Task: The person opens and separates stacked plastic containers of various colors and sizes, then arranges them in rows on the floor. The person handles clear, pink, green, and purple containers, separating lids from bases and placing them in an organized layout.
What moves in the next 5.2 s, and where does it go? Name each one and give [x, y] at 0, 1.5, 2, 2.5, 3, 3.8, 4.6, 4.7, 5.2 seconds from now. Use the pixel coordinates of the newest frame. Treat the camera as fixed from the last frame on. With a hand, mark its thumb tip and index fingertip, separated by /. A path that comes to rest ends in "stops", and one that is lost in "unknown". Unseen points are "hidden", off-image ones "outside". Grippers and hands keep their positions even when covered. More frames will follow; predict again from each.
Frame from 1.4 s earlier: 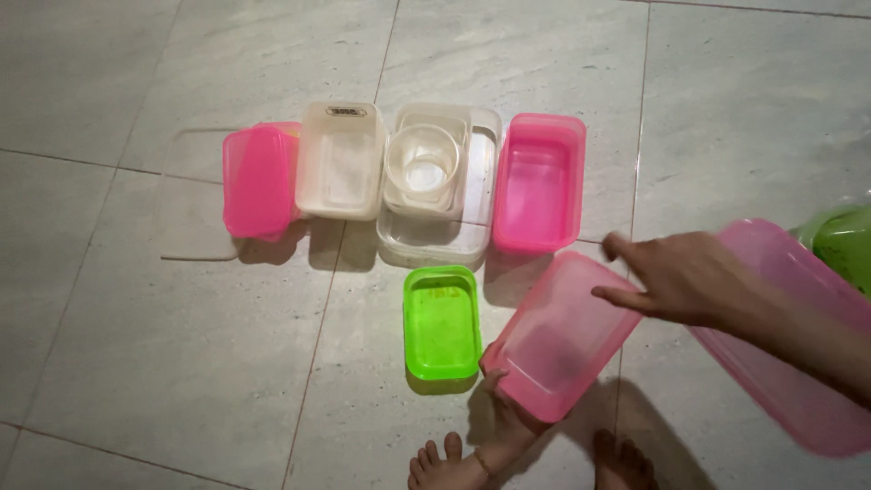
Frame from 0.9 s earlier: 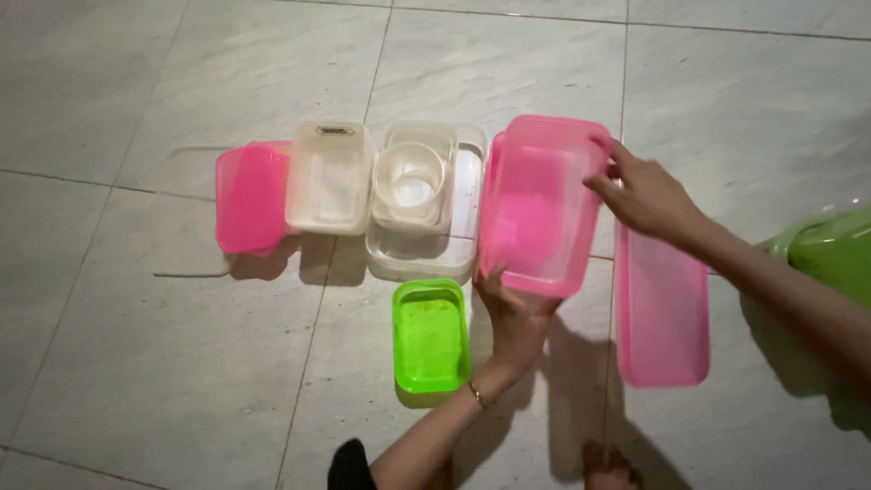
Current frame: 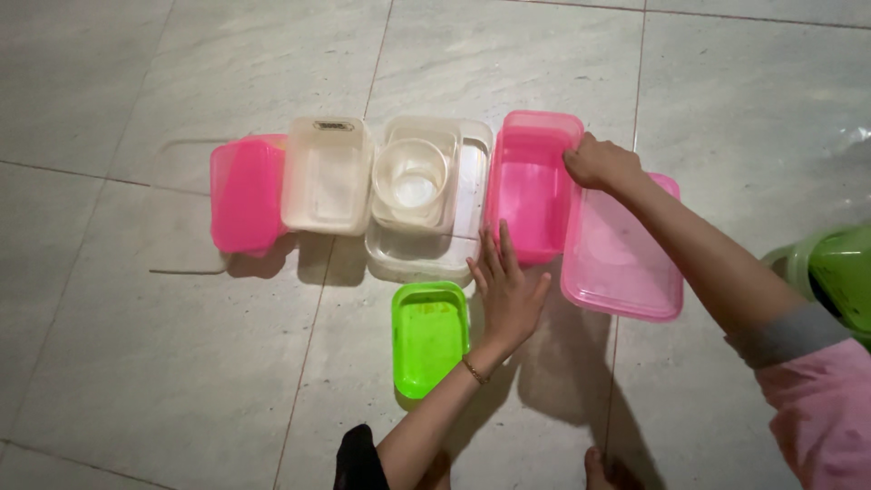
translucent pink lid: [622, 248] [229, 186] [245, 183] stops
bright green rectangular container: [430, 339] [430, 339] [430, 339] [458, 355] [517, 304] [530, 185] [536, 173] stops
light green cube tissue box: [844, 279] [844, 279] [844, 279] [844, 279] [844, 279] [844, 279] [844, 279] [844, 279] [777, 328]
round pale translucent bowl: [804, 298] [804, 298] [804, 298] [804, 298] [804, 298] [804, 298] [804, 298] [804, 298] [711, 336]
left hand: [550, 276]/[499, 224] [182, 294]/[145, 290] [326, 319]/[300, 306] [423, 377]/[409, 339] [476, 370]/[446, 321] [468, 360]/[455, 323] [548, 367]/[543, 333] [545, 364]/[541, 330] [546, 371]/[536, 328]
right hand: [571, 153]/[590, 142] [289, 226]/[291, 238] [284, 216]/[289, 213] [479, 356]/[488, 313] [566, 338]/[584, 291] [551, 220]/[602, 194] [821, 321]/[786, 322] [821, 319]/[796, 314] [744, 363]/[747, 355]

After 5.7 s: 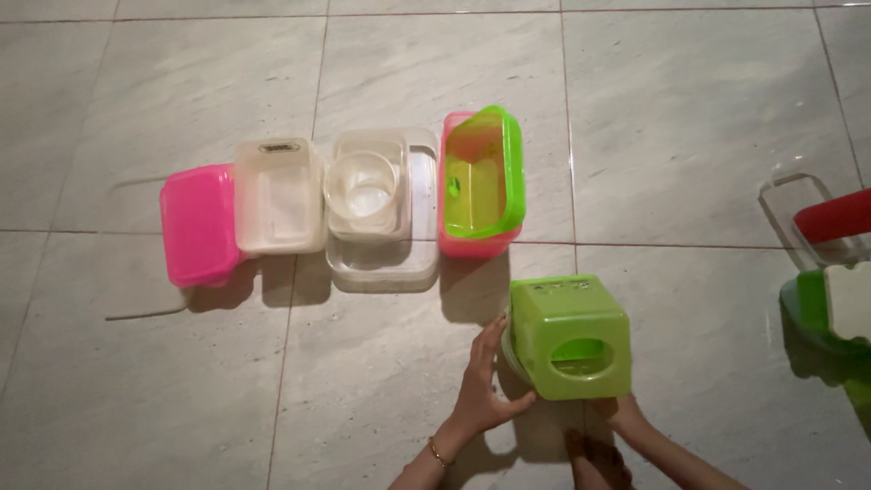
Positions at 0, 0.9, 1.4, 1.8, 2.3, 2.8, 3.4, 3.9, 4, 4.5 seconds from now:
light green cube tissue box: [570, 336] [620, 236] [569, 142] [554, 136] stops
round pale translucent bowl: [531, 347] [554, 325] [553, 311] [553, 311] [550, 309] [547, 312] [560, 318] [571, 334] [570, 337] [578, 336]
blue bear mold with red lid and small cup: hidden [547, 330] [547, 330] [547, 330] [545, 323] [539, 324] [544, 332] [556, 346] [557, 344] [582, 358]
left hand: [536, 394]/[504, 317] [543, 383]/[513, 310] [526, 370]/[490, 303] [530, 363]/[494, 300] [531, 366]/[504, 303] [520, 351]/[492, 311] [520, 350]/[500, 325] [524, 356]/[516, 353] [529, 365]/[518, 360] [539, 364]/[527, 359]
right hand: [576, 379]/[583, 353] [608, 295]/[664, 219] [542, 183]/[609, 140] [519, 175]/[582, 145] [555, 320]/[550, 291] [549, 338]/[516, 291] [548, 348]/[521, 301] [566, 373]/[547, 313] [565, 376]/[547, 312] [591, 379]/[571, 326]

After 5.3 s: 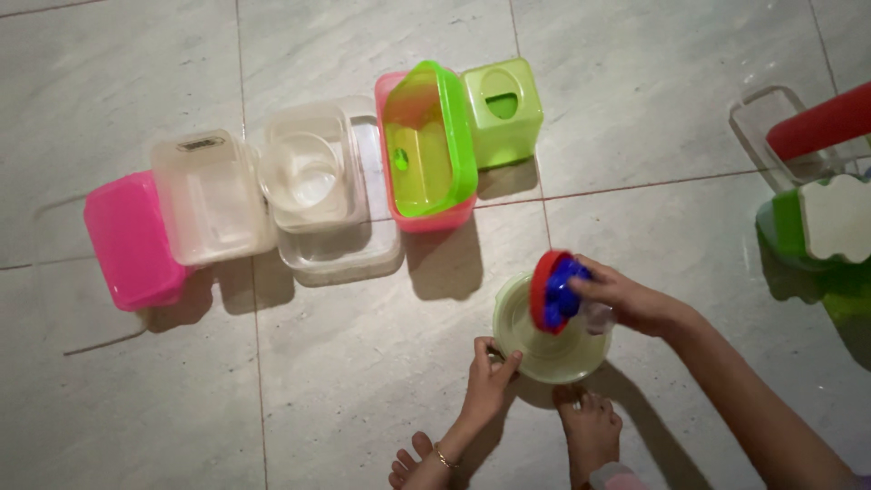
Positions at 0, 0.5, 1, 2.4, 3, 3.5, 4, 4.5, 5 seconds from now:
light green cube tissue box: [501, 112] [501, 112] [501, 112] [577, 182] [491, 337] [509, 339] [538, 277] [541, 118] [513, 98]
round pale translucent bowl: [551, 329] [532, 315] [525, 310] [521, 296] [521, 296] [521, 296] [521, 296] [521, 296] [554, 267]
blue bear mold with red lid and small cup: [562, 291] [530, 303] [517, 314] [515, 296] [515, 296] [515, 296] [515, 296] [515, 296] [545, 263]
left hand: [517, 352]/[503, 348] [507, 344]/[494, 343] [502, 339]/[490, 336] [494, 333]/[452, 305] [446, 370]/[434, 308] [461, 385]/[433, 296] [457, 367]/[426, 299] [522, 357]/[481, 300] [555, 331]/[535, 287]
right hand: [571, 282]/[560, 274] [535, 307]/[550, 272] [526, 311]/[538, 281] [592, 191]/[626, 184] [535, 354]/[532, 320] [565, 347]/[549, 331] [567, 334]/[587, 304] [513, 137]/[543, 128] [475, 105]/[502, 84]

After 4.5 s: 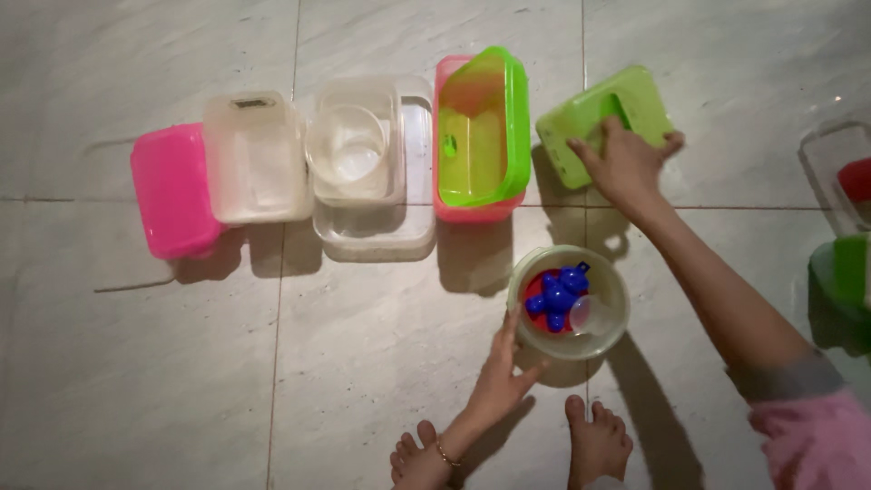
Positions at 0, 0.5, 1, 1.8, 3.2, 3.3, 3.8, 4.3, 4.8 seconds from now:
light green cube tissue box: [606, 125] [577, 100] [579, 111] stops
round pale translucent bowl: [569, 302] [606, 284] [600, 219] [613, 203] stops
blue bear mold with red lid and small cup: [558, 297] [599, 279] [593, 217] [604, 200] stops
green bear-shaped container: [847, 275] [847, 275] [847, 275] [847, 275] [623, 346] [643, 366] [654, 373] [651, 369] [690, 373]
white bear-shaped lid: outside outside outside outside [653, 359] [673, 380] [685, 386] [704, 388] [746, 394]
left hand: [547, 367]/[513, 302] [585, 346]/[571, 299] [572, 280]/[553, 246] [569, 259]/[524, 234] [698, 346]/[681, 301] [721, 374]/[696, 296] [713, 369]/[709, 336] [698, 365]/[699, 348] [724, 377]/[723, 308]
right hand: [572, 140]/[604, 136] [537, 102]/[568, 83] [614, 145]/[640, 96] [842, 283]/[822, 281] [779, 334]/[752, 336] [841, 318]/[809, 308] [839, 295]/[784, 308] [835, 302]/[790, 316] outside/[825, 348]

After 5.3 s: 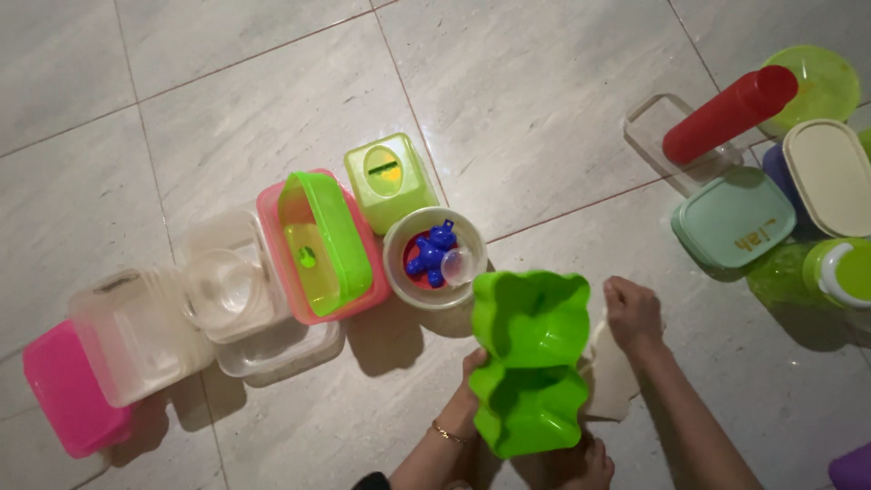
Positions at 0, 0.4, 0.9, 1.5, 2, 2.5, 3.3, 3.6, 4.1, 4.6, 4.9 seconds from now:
green bear-shaped container: [531, 361] [515, 331] [553, 234] [473, 181] [518, 183] stops
mint square container: [727, 226] [727, 226] [727, 226] [727, 226] [727, 226] [703, 239] [550, 325] [547, 310] [549, 311] [519, 173] [499, 171]
mint square lid: [735, 218] [735, 218] [735, 218] [735, 218] [735, 218] [724, 237] [616, 296] [632, 330] [618, 331] stops
left hand: [497, 349]/[531, 326] [478, 335]/[506, 314] [513, 328]/[522, 309] [470, 340]/[488, 319] [513, 333]/[530, 320] [576, 341]/[577, 320] [548, 359]/[560, 336] [507, 325]/[546, 320] [508, 321]/[546, 318] [516, 322]/[543, 314] [511, 326]/[537, 316]
right hand: [611, 284]/[613, 294] [590, 288]/[573, 289] [608, 251]/[604, 225] [534, 195]/[533, 171] [659, 231]/[702, 194] [712, 272]/[727, 243] [678, 335]/[676, 329] [694, 323]/[685, 316] [589, 303]/[608, 265] [560, 164]/[560, 122] [532, 158]/[535, 122]

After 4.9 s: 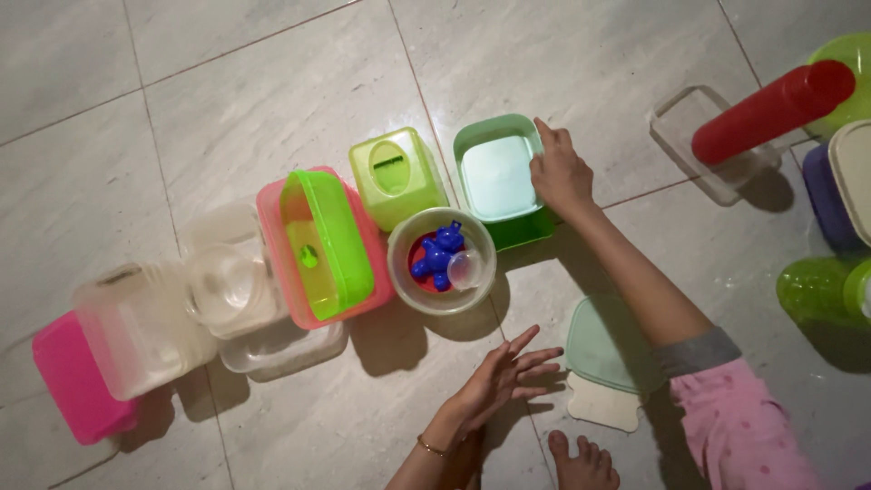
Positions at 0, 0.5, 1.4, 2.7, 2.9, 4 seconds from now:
purple oval container: [827, 196] [827, 196] outside [529, 374] [528, 371] [533, 358]
cream oval lid: [853, 177] [853, 177] outside [563, 385] [562, 379] [560, 336]
left hand: [508, 340]/[536, 327] [531, 335]/[560, 326] [542, 318]/[568, 312] [524, 349]/[544, 352] [522, 345]/[546, 347] [504, 324]/[540, 322]
right hand: [535, 157]/[540, 117] [757, 164]/[821, 149] [833, 184]/outside [563, 279]/[562, 293] [567, 280]/[559, 288] [604, 416]/[575, 350]

